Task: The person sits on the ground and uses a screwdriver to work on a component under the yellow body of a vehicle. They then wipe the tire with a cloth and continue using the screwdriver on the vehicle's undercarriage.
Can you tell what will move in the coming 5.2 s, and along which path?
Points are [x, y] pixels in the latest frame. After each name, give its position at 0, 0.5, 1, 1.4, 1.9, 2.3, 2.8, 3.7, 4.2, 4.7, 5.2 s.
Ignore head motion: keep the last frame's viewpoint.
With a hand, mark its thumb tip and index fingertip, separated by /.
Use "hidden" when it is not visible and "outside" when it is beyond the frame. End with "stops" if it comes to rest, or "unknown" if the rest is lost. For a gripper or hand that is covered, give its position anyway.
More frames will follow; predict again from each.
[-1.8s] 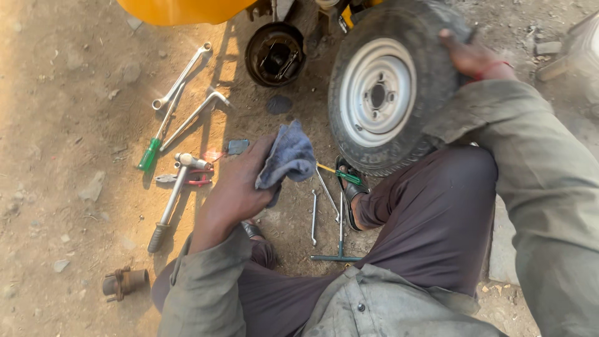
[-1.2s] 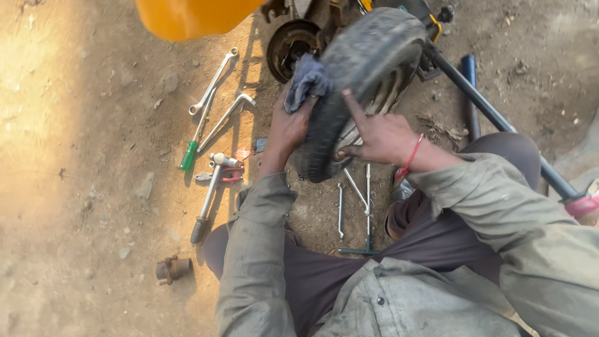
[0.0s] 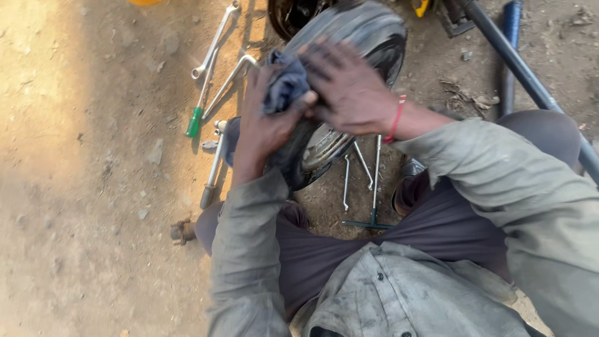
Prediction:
black tire with silver rim: [335, 94] [301, 122] [300, 128] [295, 123] [291, 130] [286, 131] [277, 131] [278, 126] [282, 131] [287, 137] [288, 134]
blue cloth rag: [285, 81] [236, 135] [380, 49] [289, 73] [350, 77] [276, 77] [300, 73] [302, 83] [338, 169] [361, 108] [342, 194]
left hand: [307, 101]/[286, 76] [243, 138]/[238, 109] [288, 150]/[250, 93] [278, 108]/[248, 85] [281, 130]/[247, 108] [268, 128]/[235, 108] [252, 130]/[219, 115] [266, 123]/[232, 104] [269, 119]/[234, 98] [291, 117]/[258, 95] [286, 115]/[254, 95]
right hand: [309, 109]/[304, 60] [256, 194]/[242, 143] [403, 50]/[399, 36] [310, 112]/[293, 97] [342, 59]/[338, 40] [295, 114]/[281, 98] [294, 105]/[289, 99] [302, 92]/[294, 81] [328, 171]/[327, 158] [354, 125]/[354, 114] [333, 176]/[329, 168]

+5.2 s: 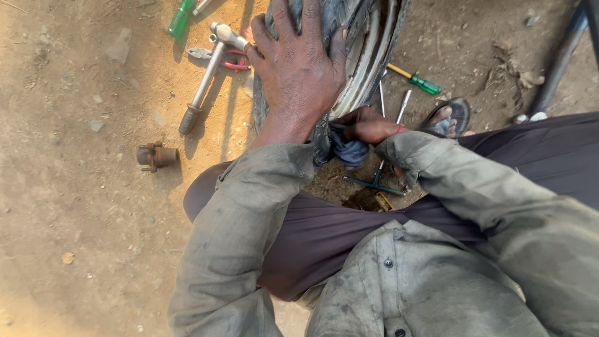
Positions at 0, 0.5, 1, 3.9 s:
black tire with silver rim: [337, 61] [338, 46] [338, 53] [386, 33]
blue cloth rag: [348, 148] [349, 96] hidden hidden
left hand: [340, 33]/outside [331, 31]/outside [337, 42]/outside [382, 94]/[354, 27]
right hand: [344, 126]/[340, 116] [350, 110]/[339, 99] [335, 103]/[329, 87] unknown

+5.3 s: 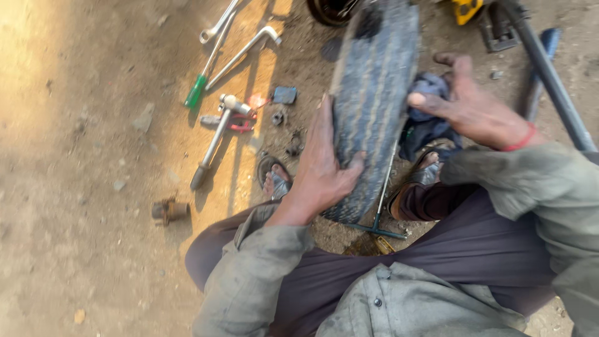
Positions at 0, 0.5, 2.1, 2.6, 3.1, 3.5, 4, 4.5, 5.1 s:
black tire with silver rim: [373, 105] [390, 101] [488, 41] [515, 30] [488, 37] stops
blue cloth rag: [427, 117] [421, 158] hidden outside [531, 4] [508, 28] [474, 36] [372, 103] [315, 105]
left hand: [363, 156]/[321, 95] [392, 181]/[377, 111] [525, 127]/[499, 47] [363, 100]/[344, 44] [315, 194]/[297, 129] [314, 207]/[313, 151] [324, 198]/[330, 158] [352, 182]/[346, 123] [318, 99]/[285, 57]
right hand: [411, 108]/[444, 65] [406, 172]/[417, 115] unknown

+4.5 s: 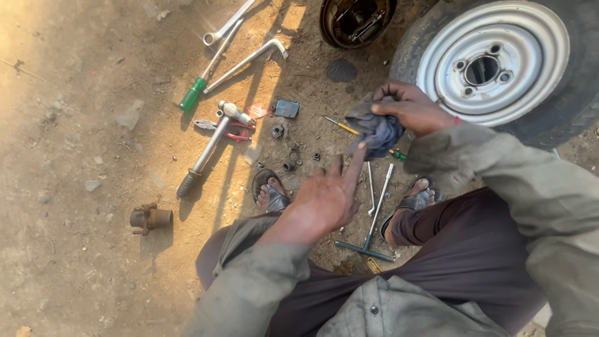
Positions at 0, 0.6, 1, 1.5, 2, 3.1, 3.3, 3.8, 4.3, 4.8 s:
blue cloth rag: [376, 128] [325, 120] [353, 152] [390, 168] [370, 193] [357, 210] [325, 188] [302, 155] [326, 138] [332, 149]
yellow-shaft screwdriver with green handle: [352, 130] [352, 130] [352, 130] [352, 130] [352, 130] [352, 130] [352, 130] [365, 143] [352, 135] [385, 24]
left hand: [357, 205]/[356, 146] [331, 121]/[304, 75] [376, 170]/[350, 162] [400, 209]/[398, 184] [375, 215]/[360, 167] [363, 217]/[350, 184] [329, 202]/[329, 181] [321, 170]/[299, 147] [322, 155]/[319, 136] [327, 154]/[334, 132]
right hand: [378, 108]/[371, 106] [411, 185]/[407, 151] [405, 184]/[395, 141] [412, 160]/[398, 158] [381, 195]/[368, 191] [364, 204]/[366, 202] [366, 165]/[381, 151] [391, 164]/[393, 146] [366, 156]/[373, 148] [375, 66]/[378, 54]

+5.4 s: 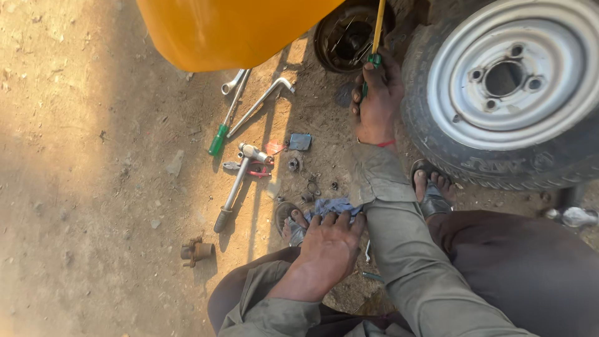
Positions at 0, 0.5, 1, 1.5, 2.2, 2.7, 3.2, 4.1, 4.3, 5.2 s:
yellow-shaft screwdriver with green handle: [377, 37] [364, 41] [351, 47] [306, 115] [271, 173] [322, 151] [337, 160] [304, 125] stops
large steel screwdriver with green handle: [227, 120] [227, 120] [227, 120] [227, 120] [227, 120] [227, 120] [235, 121] [338, 85] [348, 70] [353, 62]
left hand: [351, 248]/[358, 215] [346, 255]/[354, 222] [337, 263]/[347, 227] [283, 179]/[276, 172] [203, 120]/[224, 124] [247, 116]/[237, 120] [241, 152]/[220, 148] [317, 179]/[293, 138] [328, 152]/[301, 115] [353, 132]/[349, 95]
right hand: [369, 65]/[375, 50] [372, 69]/[370, 58] [363, 67]/[361, 52] [313, 136]/[322, 123] [298, 193]/[294, 173] [343, 179]/[351, 175] [351, 185]/[358, 175] [325, 99]/[324, 98] [337, 77]/[335, 72] [373, 55]/[351, 61]

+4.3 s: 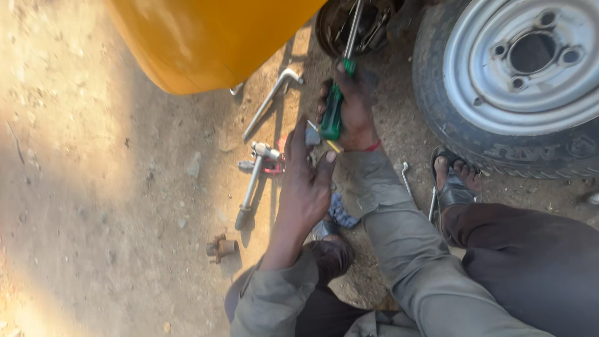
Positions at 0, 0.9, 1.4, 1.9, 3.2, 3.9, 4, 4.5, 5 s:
large steel screwdriver with green handle: [346, 64] [348, 56] [332, 51] [326, 57] [338, 60] [355, 51] [359, 55] [353, 45] [357, 42]
left hand: [333, 151]/[302, 114] [360, 125]/[352, 88] [338, 127]/[337, 94] [344, 138]/[325, 94] [347, 133]/[338, 93] [367, 116]/[357, 79] [371, 124]/[361, 88] [370, 124]/[361, 89] [373, 126]/[366, 89]
right hand: [340, 68]/[339, 62] [377, 39]/[354, 48] [367, 34]/[340, 50] [363, 33]/[331, 47] [368, 28]/[342, 52] [386, 32]/[355, 36] [391, 39]/[358, 39] [388, 31]/[351, 32] [390, 28]/[354, 29]

